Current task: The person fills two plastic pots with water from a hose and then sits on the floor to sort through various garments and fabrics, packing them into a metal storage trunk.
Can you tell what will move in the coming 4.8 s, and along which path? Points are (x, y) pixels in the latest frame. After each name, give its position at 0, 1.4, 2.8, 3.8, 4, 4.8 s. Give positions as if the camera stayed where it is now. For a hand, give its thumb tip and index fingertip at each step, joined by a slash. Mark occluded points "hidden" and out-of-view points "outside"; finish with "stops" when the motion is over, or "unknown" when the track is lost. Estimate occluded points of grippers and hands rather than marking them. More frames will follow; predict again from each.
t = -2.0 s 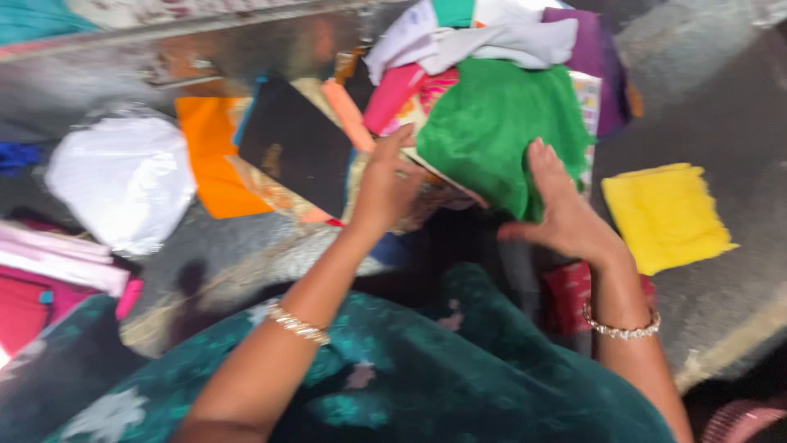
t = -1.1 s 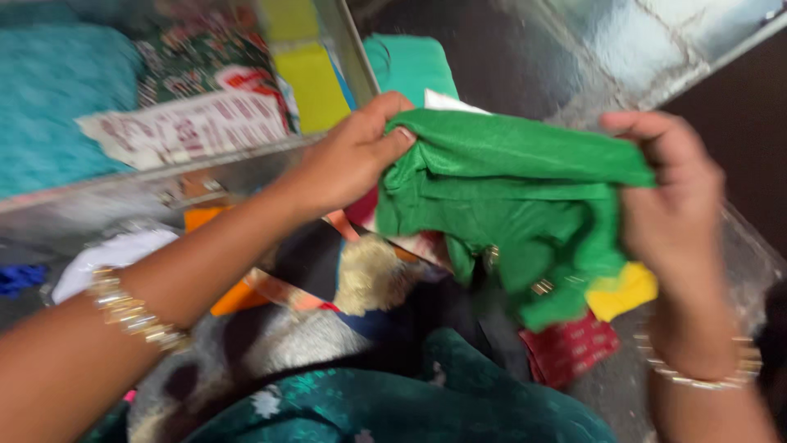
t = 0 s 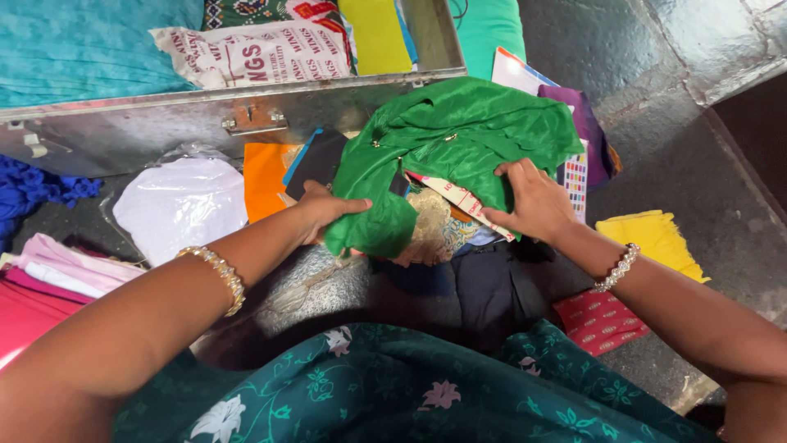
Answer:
green cloth with tassels: (455, 148) (580, 44) outside (270, 45) (243, 159) outside
left hand: (363, 200)/(328, 193) (323, 148)/(323, 137) outside outside outside outside
right hand: (486, 214)/(500, 174) outside (710, 34)/(706, 19) (640, 200)/(623, 199) (566, 259)/(562, 266) outside

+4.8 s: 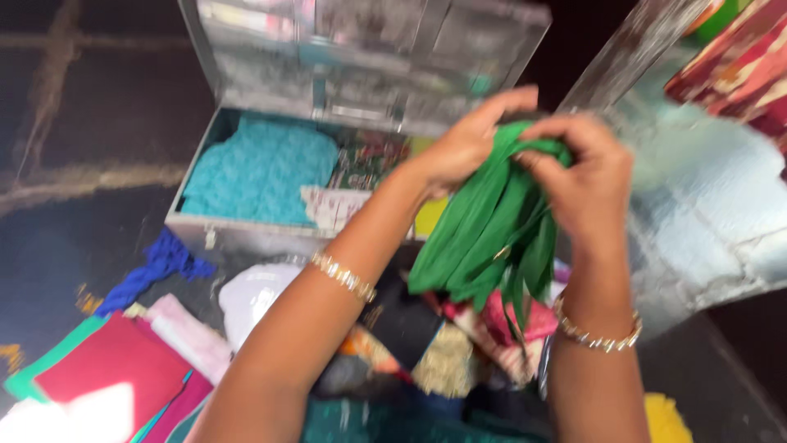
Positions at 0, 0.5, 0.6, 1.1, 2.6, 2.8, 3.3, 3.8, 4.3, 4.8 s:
green cloth with tassels: (492, 221) (494, 210) (531, 200) (593, 205) (487, 324) (481, 332) (489, 327) (585, 354) (569, 360) (524, 359)
left hand: (523, 138)/(529, 95) (524, 196)/(518, 90) (490, 215)/(520, 153) (456, 161)/(458, 154) (415, 345)/(427, 324) (435, 312)/(412, 300) (456, 303)/(458, 291) (569, 397)/(587, 373) (495, 387)/(523, 387) (553, 328)/(575, 300)
right hand: (519, 149)/(531, 124) (559, 130)/(566, 126) (603, 113)/(612, 111) (764, 149)/(774, 148) (562, 381)/(556, 363) (539, 366)/(537, 352) (532, 355)/(540, 347) (569, 332)/(538, 335) (584, 321)/(550, 322) (546, 312)/(515, 315)

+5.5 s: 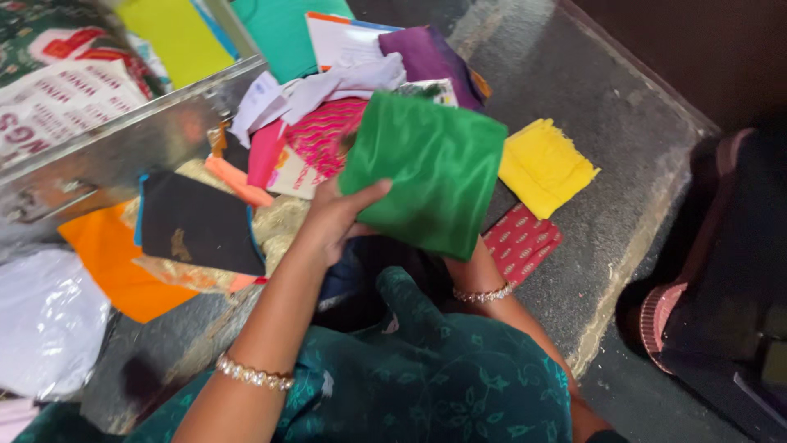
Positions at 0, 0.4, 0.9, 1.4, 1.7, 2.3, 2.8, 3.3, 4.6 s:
green cloth with tassels: (424, 172) (438, 208) (540, 139) (542, 164) stops
pink and gold zigzag cloth: (326, 133) (326, 133) (326, 133) (326, 133) (326, 133) (377, 156) (536, 251) (531, 245) (524, 243)
black and blue folded cloth: (197, 221) (197, 221) (197, 221) (197, 221) (197, 221) (197, 221) (197, 221) (197, 221) (165, 230)
left hand: (385, 186)/(383, 170) (416, 205)/(411, 181) (405, 159)/(392, 120) (297, 175)/(290, 147) (246, 184)/(237, 157) (362, 224)/(334, 174) (430, 273)/(423, 229) (409, 245)/(409, 216) (128, 243)/(194, 218)
right hand: (442, 141)/(405, 154) (498, 190)/(443, 189) (558, 167)/(548, 148) (561, 176)/(601, 162) (411, 155)/(388, 121) (425, 163)/(411, 123) (551, 255)/(556, 249) (482, 234)/(514, 211) (218, 263)/(222, 255)

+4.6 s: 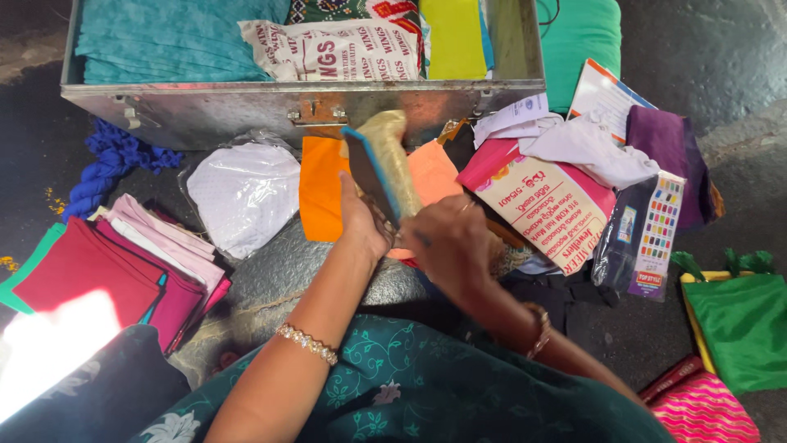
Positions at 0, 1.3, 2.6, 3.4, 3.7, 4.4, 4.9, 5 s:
black and blue folded cloth: (373, 178) outside hidden hidden hidden outside stops
shiny gold fabric: (391, 154) (391, 154) (391, 154) (389, 179) (386, 206) (322, 214) stops
pink and cream printed bag: (539, 203) (539, 203) (539, 203) (768, 217) stops
crumpled white cloth: (590, 150) (590, 150) (590, 150) (590, 150) (594, 147) (649, 178) stops
black folded cloth: hidden hidden hidden (486, 174) (486, 174) (489, 170) (541, 166) (544, 193)
left hand: (342, 173)/(391, 180) outside/(602, 413) (516, 264)/(522, 258) (452, 227)/(476, 198) (403, 210)/(418, 211) (431, 238)/(448, 210) (508, 250)/(495, 217) (532, 258)/(497, 196)
right hand: (406, 229)/(413, 225) outside (563, 286)/(601, 243) (704, 242)/(728, 244) (515, 188)/(508, 153) (506, 180)/(521, 143) (567, 173)/(578, 165) (564, 182)/(571, 183)

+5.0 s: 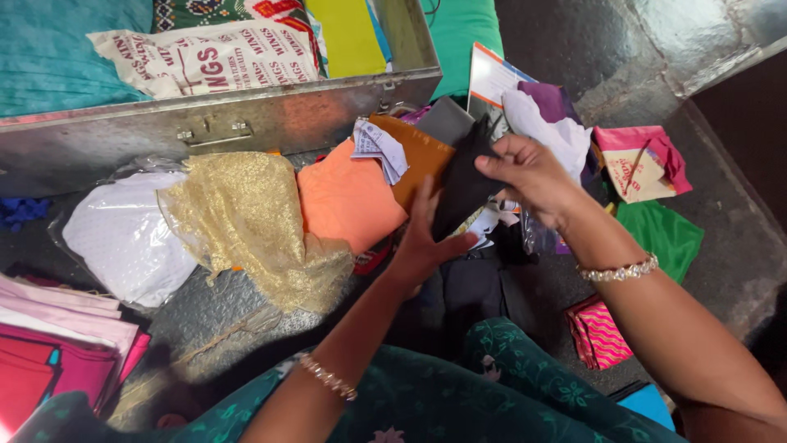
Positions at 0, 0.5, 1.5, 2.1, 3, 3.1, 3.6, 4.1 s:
black folded cloth: (467, 178) (430, 172) outside (621, 416) (647, 391) stops
ochre orange folded cloth: (416, 160) (416, 160) (416, 160) (416, 160) (416, 160) (416, 160) (420, 175) (448, 195)
left hand: (468, 239)/(425, 186) (400, 189)/(429, 182) (576, 369)/(570, 358) (510, 345)/(510, 342) (481, 234)/(488, 217) (443, 204)/(445, 192) (412, 206)/(412, 191) (431, 210)/(422, 159)
right hand: (482, 163)/(488, 163) (496, 234)/(504, 199) outside (625, 422)/outside (585, 331)/(619, 326) (542, 279)/(566, 265) (440, 169)/(450, 161) (497, 218)/(504, 201)

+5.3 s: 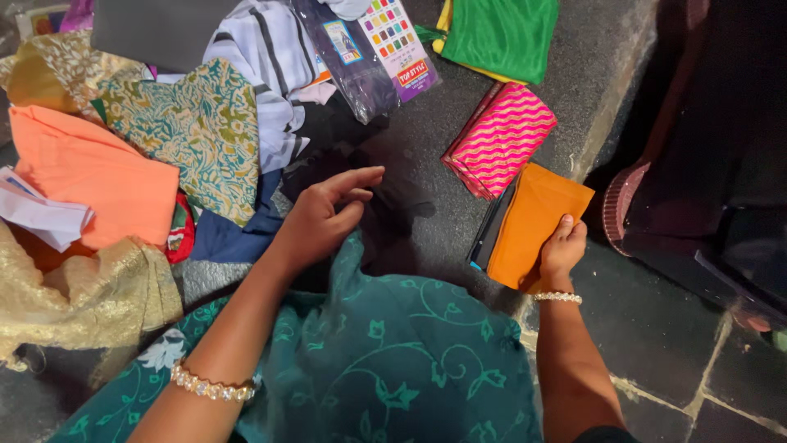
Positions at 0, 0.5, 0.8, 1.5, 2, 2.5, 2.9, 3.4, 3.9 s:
ochre orange folded cloth: (537, 228) (528, 207) (486, 235) stops
green floral patterned cloth: (191, 129) (191, 129) (191, 129) (251, 94) (281, 98) (286, 131) (291, 43) (266, 86) (254, 90)
left hand: (355, 207)/(374, 172) (294, 171)/(299, 145) (250, 180)/(210, 132) (172, 157)/(163, 92) (108, 136)/(195, 92) (121, 114)/(109, 70) (155, 176)/(149, 137) (274, 120)/(234, 57) (265, 132)/(226, 96)
right hand: (566, 216)/(562, 219) (555, 202)/(580, 206) (428, 145)/(444, 121) (268, 92)/(248, 70) (182, 201)/(140, 168) (266, 71)/(301, 69) outside (332, 51)/(325, 54) (272, 119)/(273, 50)

